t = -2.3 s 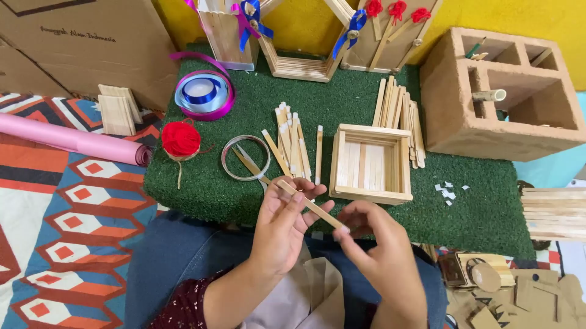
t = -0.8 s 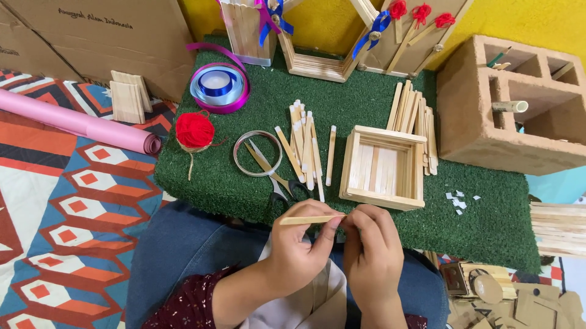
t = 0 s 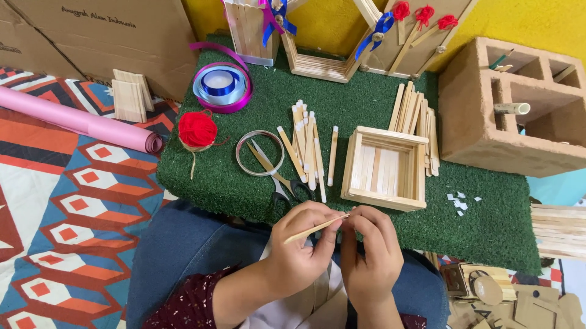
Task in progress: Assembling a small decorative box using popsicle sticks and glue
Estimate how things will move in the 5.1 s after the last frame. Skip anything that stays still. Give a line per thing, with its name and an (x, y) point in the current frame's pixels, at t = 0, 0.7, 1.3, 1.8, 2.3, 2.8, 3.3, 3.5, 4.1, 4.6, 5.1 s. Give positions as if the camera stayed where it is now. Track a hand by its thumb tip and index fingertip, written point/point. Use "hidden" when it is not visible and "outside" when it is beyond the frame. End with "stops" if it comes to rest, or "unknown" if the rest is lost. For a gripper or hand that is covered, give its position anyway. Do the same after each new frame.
wooden popsicle stick: (316, 228) (317, 228) (311, 211) (315, 209) (318, 218) (317, 214) (311, 210) (316, 215) (320, 211) (319, 210) (320, 216)

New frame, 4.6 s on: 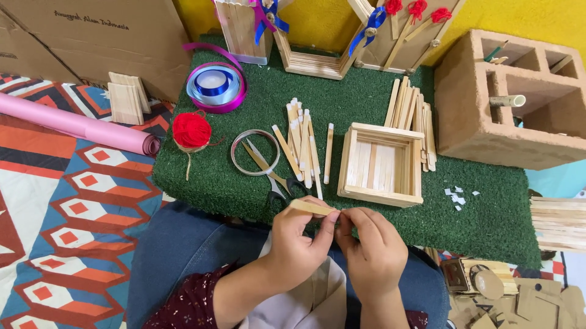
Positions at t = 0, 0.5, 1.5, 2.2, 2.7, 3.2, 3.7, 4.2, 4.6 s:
wooden popsicle stick: (315, 208) (316, 214) (318, 219) (311, 216) (319, 235) (303, 191) (340, 203) (373, 198) (381, 196)
left hand: (335, 216)/(332, 214) (335, 216)/(335, 212) (338, 217)/(336, 216) (336, 216)/(337, 211) (344, 225)/(336, 230) (325, 207)/(325, 200) (327, 206)/(343, 191) (348, 197)/(364, 181) (355, 195)/(369, 176)
right hand: (341, 224)/(347, 210) (339, 223)/(346, 208) (341, 221)/(348, 209) (345, 220)/(353, 210) (342, 221)/(352, 213) (429, 203)/(428, 198) (475, 216)/(475, 205) (410, 229)/(427, 200) (419, 215)/(422, 203)

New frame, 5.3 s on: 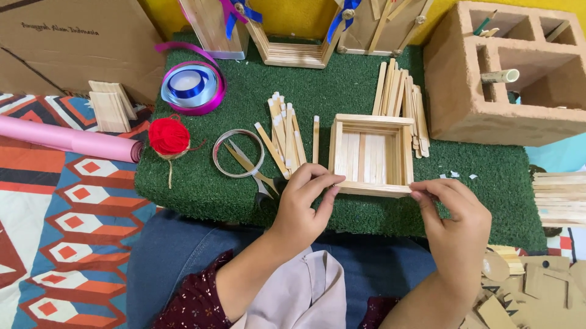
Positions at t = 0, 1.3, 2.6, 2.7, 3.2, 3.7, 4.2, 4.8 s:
wooden popsicle stick with taped ends: (272, 151) (272, 151) (272, 151) (272, 151) (272, 151) (269, 151) (298, 180) (345, 227)
left hand: (336, 192)/(343, 179) (327, 184)/(331, 166) (326, 187)/(334, 176) (322, 188)/(335, 173) (325, 201)/(339, 181) (270, 172)/(287, 161) (279, 162)/(283, 156) (340, 244)/(345, 229)
right hand: (415, 197)/(417, 185) (410, 186)/(414, 179) (410, 195)/(408, 187) (411, 193)/(408, 187) (405, 192)/(408, 185) (449, 177)/(444, 178) (454, 178)/(449, 179) (352, 232)/(357, 224)

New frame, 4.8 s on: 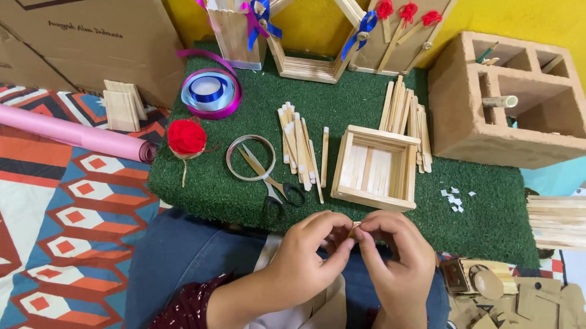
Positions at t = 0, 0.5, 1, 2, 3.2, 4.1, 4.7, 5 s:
left hand: (348, 247)/(353, 232) (344, 241)/(350, 221) stops

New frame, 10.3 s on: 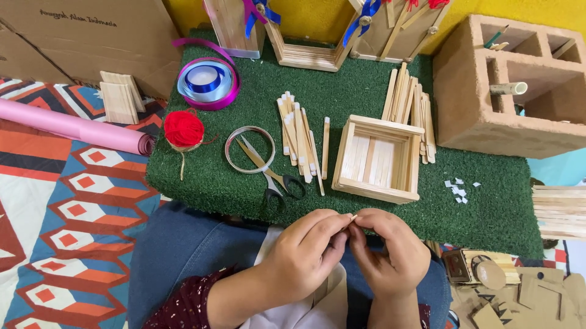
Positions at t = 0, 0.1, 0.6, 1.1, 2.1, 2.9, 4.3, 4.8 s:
wooden popsicle stick with taped ends: (353, 219) (353, 219) (354, 219) (354, 218) (362, 226) (356, 222) (361, 228) (353, 221)
left hand: (342, 238)/(350, 215) (343, 238)/(349, 215) (343, 236)/(351, 215) (341, 237)/(349, 215) (348, 252)/(359, 224) (346, 237)/(354, 217) (354, 241)/(358, 225) (344, 236)/(350, 216)
right hand: (350, 230)/(359, 220) (351, 230)/(359, 220) (352, 232)/(359, 222) (350, 236)/(359, 222) (359, 229)/(367, 225) (355, 227)/(365, 220) (373, 223)/(375, 218) (350, 234)/(360, 223)

